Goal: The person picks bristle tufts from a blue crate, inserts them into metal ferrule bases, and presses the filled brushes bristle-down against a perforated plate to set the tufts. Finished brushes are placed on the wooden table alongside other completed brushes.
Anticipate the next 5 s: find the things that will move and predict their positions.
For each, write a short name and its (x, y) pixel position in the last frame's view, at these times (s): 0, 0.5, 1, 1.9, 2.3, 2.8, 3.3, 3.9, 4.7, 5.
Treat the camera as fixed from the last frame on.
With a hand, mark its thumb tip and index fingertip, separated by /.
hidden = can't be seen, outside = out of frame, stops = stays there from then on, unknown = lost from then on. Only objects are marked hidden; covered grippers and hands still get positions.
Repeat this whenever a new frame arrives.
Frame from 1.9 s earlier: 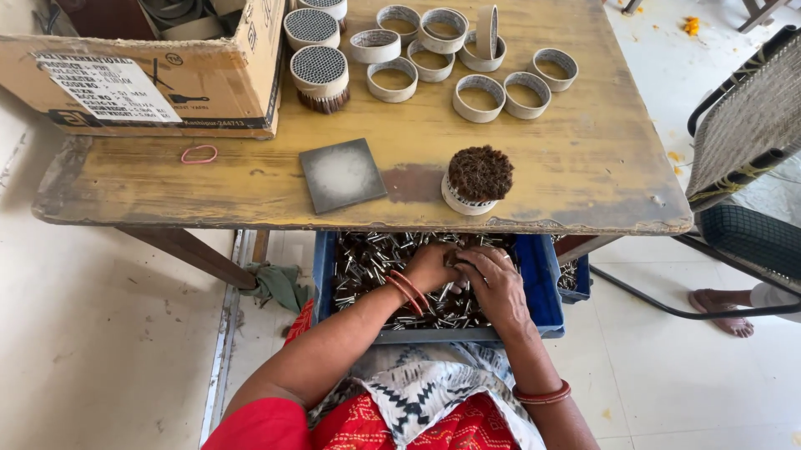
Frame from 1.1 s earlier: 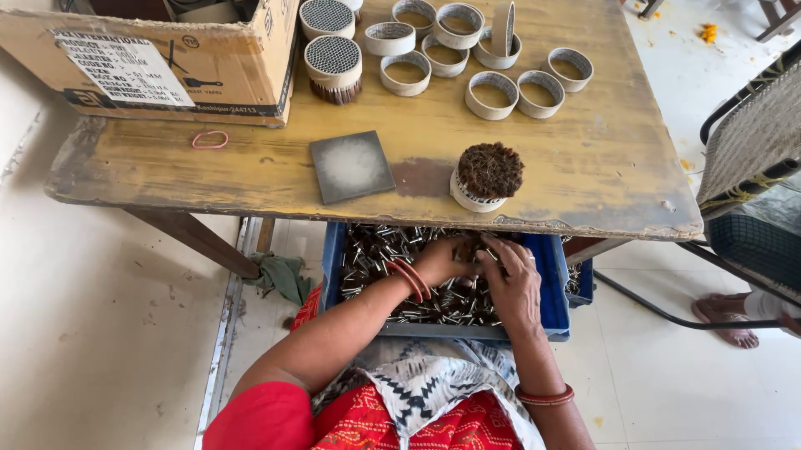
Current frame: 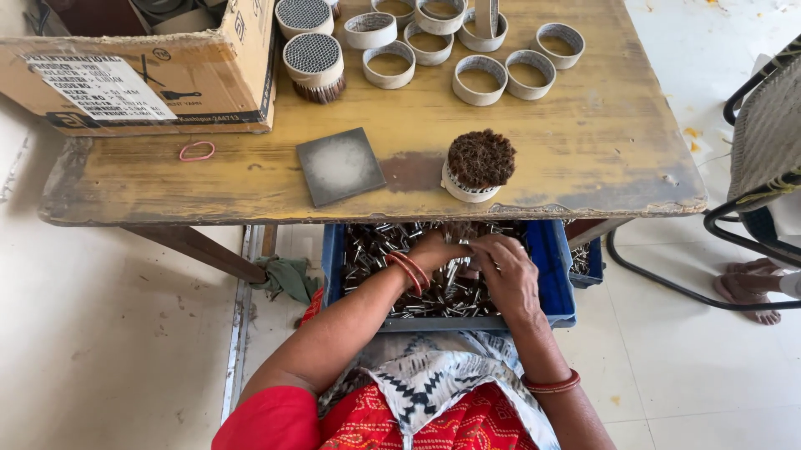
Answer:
handful of bristle tufts: (459, 238) (461, 251) (461, 243) (456, 254) (462, 250) (475, 250) (482, 257) (458, 257) (456, 243) (460, 235)
left hand: (474, 252)/(478, 242) (469, 232)/(480, 241) (481, 259)/(487, 248) (468, 233)/(474, 230) (467, 233)/(475, 229) (487, 268)/(488, 245) (488, 284)/(499, 219) (471, 239)/(478, 232) (470, 258)/(474, 240) (473, 244)/(474, 237)
right hand: (477, 253)/(474, 241) (457, 283)/(446, 270) (449, 283)/(466, 235) (478, 266)/(471, 247) (473, 270)/(466, 255) (490, 246)/(492, 231) (486, 249)/(486, 246) (481, 256)/(484, 245) (467, 260)/(465, 239) (469, 259)/(468, 247)

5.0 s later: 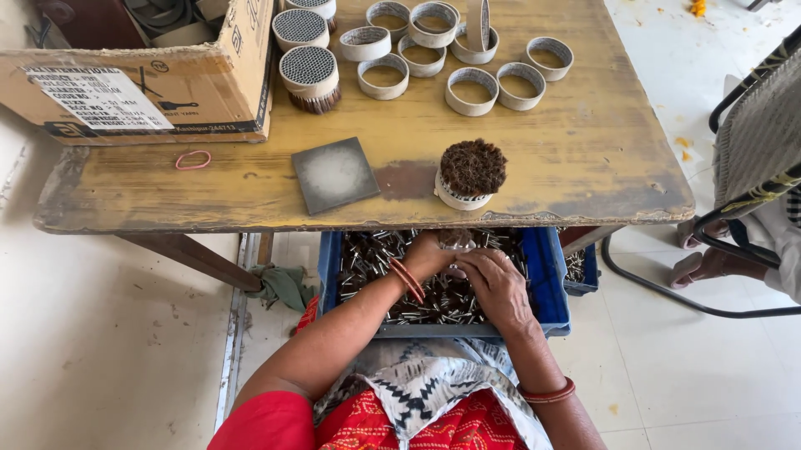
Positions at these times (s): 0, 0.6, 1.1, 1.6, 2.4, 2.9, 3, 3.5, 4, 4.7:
handful of bristle tufts: (456, 241) (460, 247) (461, 255) (452, 257) (475, 257) (499, 246) (502, 241) (496, 253) (482, 251) (467, 182)
small cluster of metal-ferruled tufts: hidden hidden hidden hidden hidden (476, 250) (492, 235) (579, 184) (524, 172) (524, 172)
left hand: (468, 250)/(470, 243) (469, 270)/(468, 253) (472, 246)/(480, 243) (474, 272)/(481, 260) (475, 291)/(481, 229) (470, 252)/(464, 247) (490, 234)/(484, 233) (622, 183)/(586, 124) (486, 202)/(462, 99) (473, 206)/(463, 100)
right hand: (464, 264)/(464, 253) (466, 264)/(470, 250) (479, 259)/(487, 252) (444, 287)/(452, 236) (466, 278)/(469, 259) (489, 251)/(489, 243) (490, 250)/(492, 243) (485, 257)/(488, 249) (471, 255)/(475, 244) (469, 196)/(462, 180)

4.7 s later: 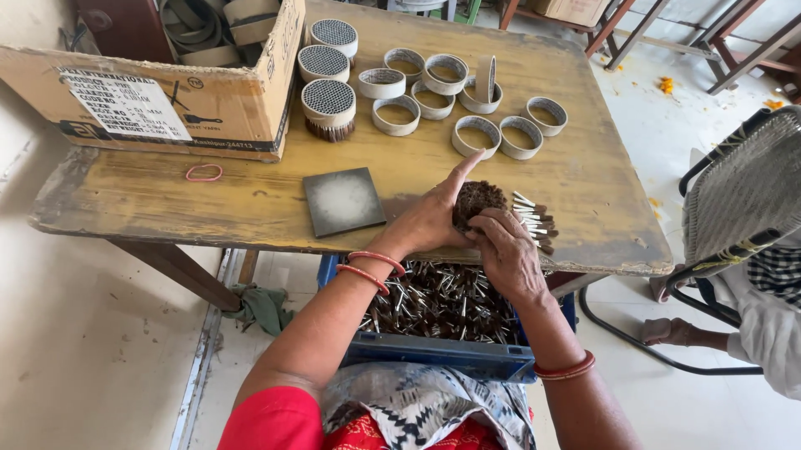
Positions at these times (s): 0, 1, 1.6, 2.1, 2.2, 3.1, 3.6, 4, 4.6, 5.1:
ring packed with brown bristle tufts: (477, 206) (475, 210) (471, 207) (472, 202) (461, 208) (470, 201) (467, 191) (472, 192) stops
left hand: (479, 246)/(479, 150) (490, 257)/(480, 148) (486, 242)/(472, 142) (483, 240)/(445, 136) (479, 242)/(451, 138) (482, 239)/(456, 142) (479, 229)/(440, 138) (486, 214)/(448, 137) (474, 195)/(453, 144) (473, 201)/(472, 188)
right hand: (476, 236)/(471, 221) (491, 223)/(483, 213) (453, 228)/(487, 164) (481, 190)/(524, 115) (448, 228)/(478, 156) (451, 230)/(483, 156) (503, 204)/(514, 159) (540, 247)/(540, 225) (558, 222)/(559, 214) (493, 204)/(489, 187)

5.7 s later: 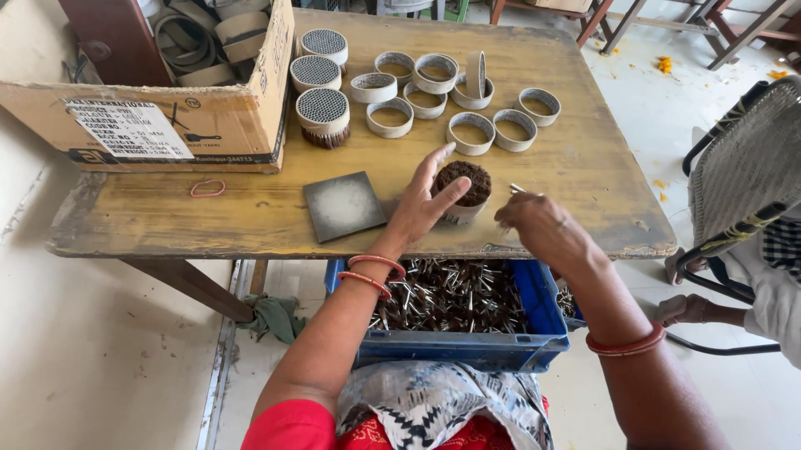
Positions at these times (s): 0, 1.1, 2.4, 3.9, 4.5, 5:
ring packed with brown bristle tufts: (462, 191) (468, 199) (462, 191) (453, 188) (461, 195) (447, 203)
left hand: (463, 184)/(450, 147) (483, 238)/(478, 159) (478, 219)/(432, 138) (477, 209)/(437, 124) (482, 230)/(448, 135) (470, 236)/(439, 145)
right hand: (509, 219)/(492, 216) (502, 220)/(475, 210) (460, 205)/(475, 143) (448, 204)/(470, 139) (448, 220)/(476, 156) (454, 216)/(459, 159)

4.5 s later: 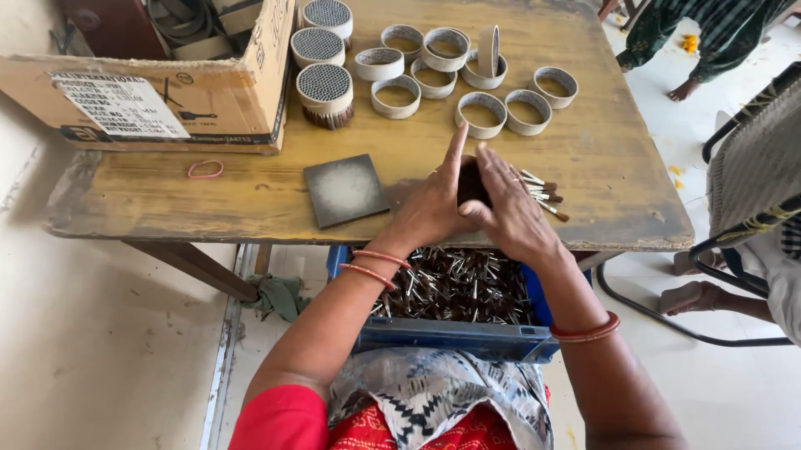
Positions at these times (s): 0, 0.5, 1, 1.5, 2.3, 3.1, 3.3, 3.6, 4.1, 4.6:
ring packed with brown bristle tufts: (471, 184) (456, 191) (461, 197) (452, 209) (438, 193) (456, 190) (456, 186) (463, 194) (455, 183) (455, 191)
left hand: (492, 221)/(459, 118) (479, 227)/(449, 129) (459, 210)/(451, 162) (448, 236)/(438, 172) (428, 217)/(428, 173) (467, 221)/(467, 163) (469, 222)/(465, 154) (476, 232)/(450, 130) (472, 219)/(414, 127) (469, 225)/(439, 132)
right hand: (456, 210)/(489, 141) (463, 206)/(471, 144) (467, 223)/(473, 155) (454, 241)/(465, 161) (449, 216)/(441, 154) (475, 219)/(456, 186) (476, 220)/(453, 186) (451, 210)/(474, 152) (464, 182)/(503, 110) (444, 218)/(466, 143)

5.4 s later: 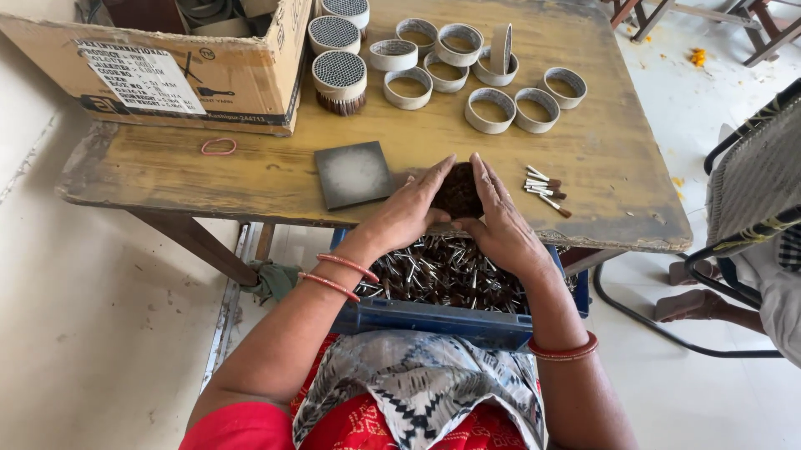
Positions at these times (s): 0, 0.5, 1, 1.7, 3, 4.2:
ring packed with brown bristle tufts: (458, 193) (462, 189) (456, 190) (453, 188) (455, 193) (455, 173)
left hand: (448, 219)/(451, 155) (449, 201)/(461, 152) (422, 211)/(451, 157) (423, 211)/(452, 145) (429, 214)/(452, 154) (455, 210)/(448, 145)
right hand: (457, 224)/(477, 155) (472, 210)/(475, 162) (454, 227)/(462, 158) (445, 223)/(452, 151) (451, 227)/(463, 163) (461, 205)/(472, 155)

